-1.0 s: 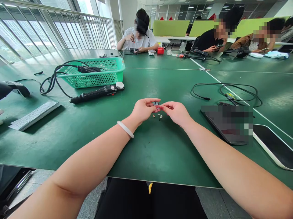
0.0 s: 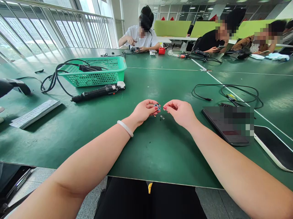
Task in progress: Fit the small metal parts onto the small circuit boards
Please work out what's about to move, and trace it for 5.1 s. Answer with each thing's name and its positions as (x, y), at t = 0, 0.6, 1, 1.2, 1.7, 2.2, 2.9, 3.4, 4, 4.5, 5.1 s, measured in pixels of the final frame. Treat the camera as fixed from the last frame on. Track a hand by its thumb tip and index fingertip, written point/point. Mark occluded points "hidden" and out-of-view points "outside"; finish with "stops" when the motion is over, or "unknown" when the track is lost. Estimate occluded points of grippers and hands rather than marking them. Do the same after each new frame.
small circuit board: (158, 107) (160, 110) (153, 104) (149, 102) (155, 106) (156, 108) (157, 108) (155, 106) (140, 99) (143, 98) (158, 108)
tiny copper part: (155, 116) (155, 116) (155, 116) (154, 115) (160, 107) hidden hidden hidden hidden hidden hidden
left hand: (158, 107)/(158, 105) (164, 110)/(160, 109) (152, 104)/(151, 102) (148, 103)/(147, 101) (155, 106)/(152, 105) (158, 108)/(156, 106) (158, 108)/(157, 107) (153, 106)/(153, 104) (138, 97)/(137, 97) (142, 98)/(141, 98) (160, 108)/(157, 107)
right hand: (166, 108)/(164, 110) (162, 107)/(160, 109) (165, 104)/(160, 104) (156, 116)/(154, 115) (161, 108)/(159, 108) (160, 108)/(157, 110) (162, 107)/(157, 107) (166, 106)/(159, 103) (151, 112)/(148, 108) (150, 105)/(149, 105) (164, 105)/(157, 107)

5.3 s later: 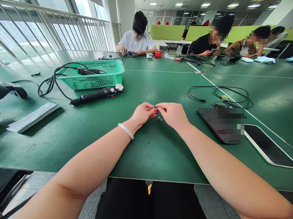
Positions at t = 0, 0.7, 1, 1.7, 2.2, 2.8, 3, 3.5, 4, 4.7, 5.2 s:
small metal clip: (159, 118) (159, 118) (158, 120) (156, 109) hidden hidden hidden hidden hidden hidden hidden
small metal clip: (161, 119) (161, 119) (161, 119) (161, 119) (161, 119) (161, 119) (161, 119) (158, 116) (157, 117) (157, 113) (156, 113)
left hand: (157, 110)/(154, 109) (150, 107)/(151, 104) (151, 108)/(152, 105) (155, 109)/(153, 106) (157, 112)/(154, 107) (154, 109)/(152, 105) (153, 110)/(151, 106) (155, 112)/(152, 107) (156, 112)/(153, 107) (159, 116)/(155, 111) (159, 117)/(156, 111)
right hand: (160, 108)/(155, 107) (161, 117)/(159, 116) (159, 119)/(159, 122) (157, 109)/(158, 112) (158, 109)/(159, 113) (161, 108)/(157, 106) (159, 117)/(159, 114) (161, 115)/(159, 117) (161, 116)/(160, 117) (160, 111)/(159, 114) (160, 111)/(158, 114)

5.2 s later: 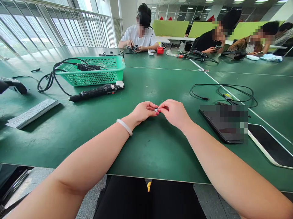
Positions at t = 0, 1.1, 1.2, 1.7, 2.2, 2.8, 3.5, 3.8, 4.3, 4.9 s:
small circuit board: (156, 110) (156, 109) (156, 109) (157, 109) (155, 108) (155, 103) (155, 103) (155, 103) (155, 102) (81, 122)
left hand: (160, 115)/(157, 108) (160, 113)/(157, 108) (160, 113)/(157, 107) (160, 112)/(157, 107) (159, 111)/(155, 105) (157, 107)/(155, 102) (156, 107)/(154, 101) (157, 106)/(154, 102) (156, 99)/(156, 98) (84, 123)/(84, 119)
right hand: (161, 109)/(159, 112) (162, 108)/(156, 110) (162, 108)/(156, 110) (163, 106)/(158, 107) (158, 110)/(155, 108) (158, 105)/(155, 103) (158, 104)/(155, 102) (158, 105)/(155, 102) (155, 105)/(156, 105) (154, 107)/(154, 105)

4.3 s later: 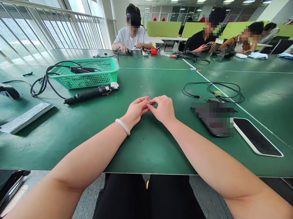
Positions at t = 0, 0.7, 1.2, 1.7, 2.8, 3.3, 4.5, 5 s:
small circuit board: (149, 102) (77, 124) (80, 126) hidden hidden hidden hidden hidden
left hand: (149, 99)/(149, 98) (80, 125)/(80, 121) (79, 126)/(78, 125) (84, 123)/(86, 121) (145, 105)/(147, 102) (146, 109)/(149, 103) (150, 110)/(153, 101) (150, 109)/(153, 100)
right hand: (148, 105)/(149, 105) (148, 106)/(148, 105) (149, 107)/(148, 105) (150, 107)/(148, 106) (158, 109)/(156, 111) (157, 112)/(157, 113) (155, 105)/(151, 105) (155, 105)/(152, 104)

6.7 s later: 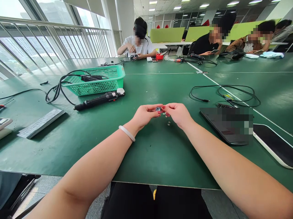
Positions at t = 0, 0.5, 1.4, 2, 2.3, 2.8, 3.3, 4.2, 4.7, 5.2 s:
small circuit board: (158, 109) (155, 113) (156, 112) (152, 109) (155, 114) (155, 114) (157, 114) stops
small metal clip: (169, 122) (169, 122) (169, 122) (169, 122) (169, 122) (169, 122) (169, 122) (169, 124) (161, 113) (160, 112)
left hand: (160, 113)/(162, 106) (158, 118)/(159, 111) (163, 116)/(157, 110) (155, 111)/(151, 108) (160, 117)/(155, 113) (162, 118)/(156, 113) (163, 117)/(157, 112) (157, 109)/(154, 110) stops
right hand: (163, 104)/(162, 110) (166, 112)/(164, 115) (158, 109)/(157, 112) (166, 115)/(167, 116) (165, 114)/(164, 116) (159, 113)/(157, 114) (159, 112)/(160, 112) (170, 127)/(171, 125) (162, 113)/(164, 115) (164, 111)/(163, 115)

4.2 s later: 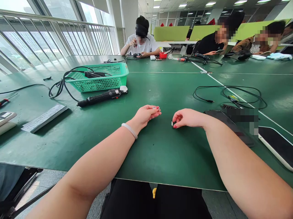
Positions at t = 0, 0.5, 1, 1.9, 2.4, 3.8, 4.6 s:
small metal clip: (173, 123) (164, 112) (164, 111) hidden hidden hidden hidden
small metal clip: (172, 124) (172, 124) (172, 124) (172, 124) (167, 118) (166, 116) hidden
left hand: (160, 108)/(157, 109) (165, 112)/(158, 109) (167, 114)/(158, 109) (163, 112)/(158, 110) (165, 114)/(158, 111) (167, 118)/(160, 113) (168, 118)/(159, 112)
right hand: (174, 127)/(174, 124) (166, 112)/(168, 114) (168, 110)/(166, 114) (168, 115)/(169, 114) (170, 117)/(167, 118) (170, 114)/(168, 117) (165, 111)/(160, 116)

